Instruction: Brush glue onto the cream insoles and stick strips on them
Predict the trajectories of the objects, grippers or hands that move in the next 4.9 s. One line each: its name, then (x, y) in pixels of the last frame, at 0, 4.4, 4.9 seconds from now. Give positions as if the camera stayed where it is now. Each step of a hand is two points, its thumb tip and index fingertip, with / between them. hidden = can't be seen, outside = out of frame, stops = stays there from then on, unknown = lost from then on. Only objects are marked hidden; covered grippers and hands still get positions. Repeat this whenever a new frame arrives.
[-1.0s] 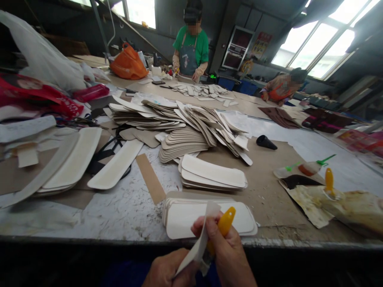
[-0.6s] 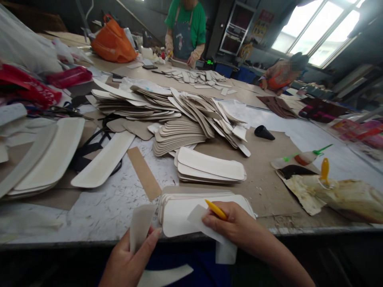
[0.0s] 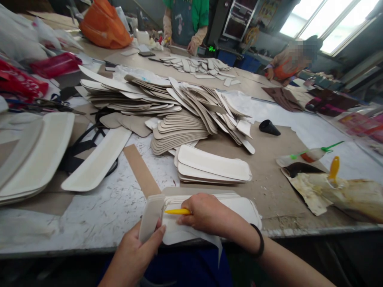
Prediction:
yellow-handled glue brush: (183, 212) (355, 174) (328, 187)
right hand: (179, 222)/(186, 220) (342, 173)/(344, 177) unknown

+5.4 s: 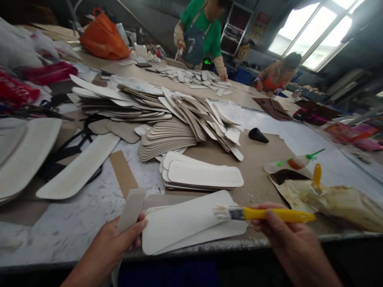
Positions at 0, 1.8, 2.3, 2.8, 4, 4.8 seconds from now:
yellow-handled glue brush: (263, 214) (235, 261) (217, 247) (178, 232) (224, 223) (169, 220)
bunch of translucent strips: (130, 217) hidden (124, 218) hidden (118, 251) (135, 225)
single translucent strip: hidden hidden hidden (153, 222) (206, 244) (184, 246)
right hand: (267, 211)/(263, 208) (226, 252)/(217, 237) (199, 235)/(187, 248) (154, 230)/(158, 244) (197, 219)/(207, 231) (158, 228)/(168, 226)

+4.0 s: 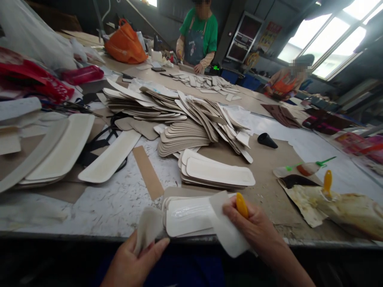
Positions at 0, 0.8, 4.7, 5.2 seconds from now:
yellow-handled glue brush: (243, 210) (187, 210) hidden (269, 241)
bunch of translucent strips: (148, 230) (161, 210) hidden hidden
single translucent strip: (227, 227) (202, 233) hidden (203, 223)
cream insole: (194, 216) (194, 216) hidden (214, 222)
left hand: (166, 230)/(157, 231) (174, 213)/(165, 224) unknown
right hand: (219, 206)/(227, 218) (179, 216)/(186, 215) unknown

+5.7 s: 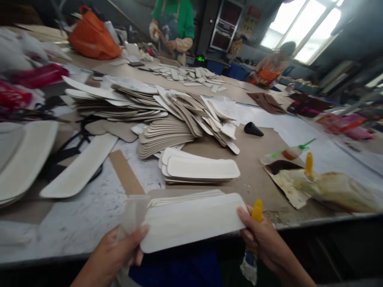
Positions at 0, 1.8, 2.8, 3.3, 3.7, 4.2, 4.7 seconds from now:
yellow-handled glue brush: (254, 238) (256, 195) (259, 203) (260, 214) (253, 165) (258, 189) (187, 220)
bunch of translucent strips: (133, 222) hidden hidden hidden hidden (131, 245) (141, 262)
single translucent strip: (193, 223) (188, 196) (187, 203) (190, 195) (201, 169) (207, 169) (207, 169)
cream insole: (193, 223) (188, 195) (187, 203) (190, 195) (201, 169) (207, 169) (207, 169)
right hand: (237, 208)/(240, 219) (243, 182)/(243, 196) (240, 194)/(236, 197) (247, 183)/(246, 197) (241, 160)/(246, 170) (252, 171)/(239, 183) (178, 212)/(184, 217)

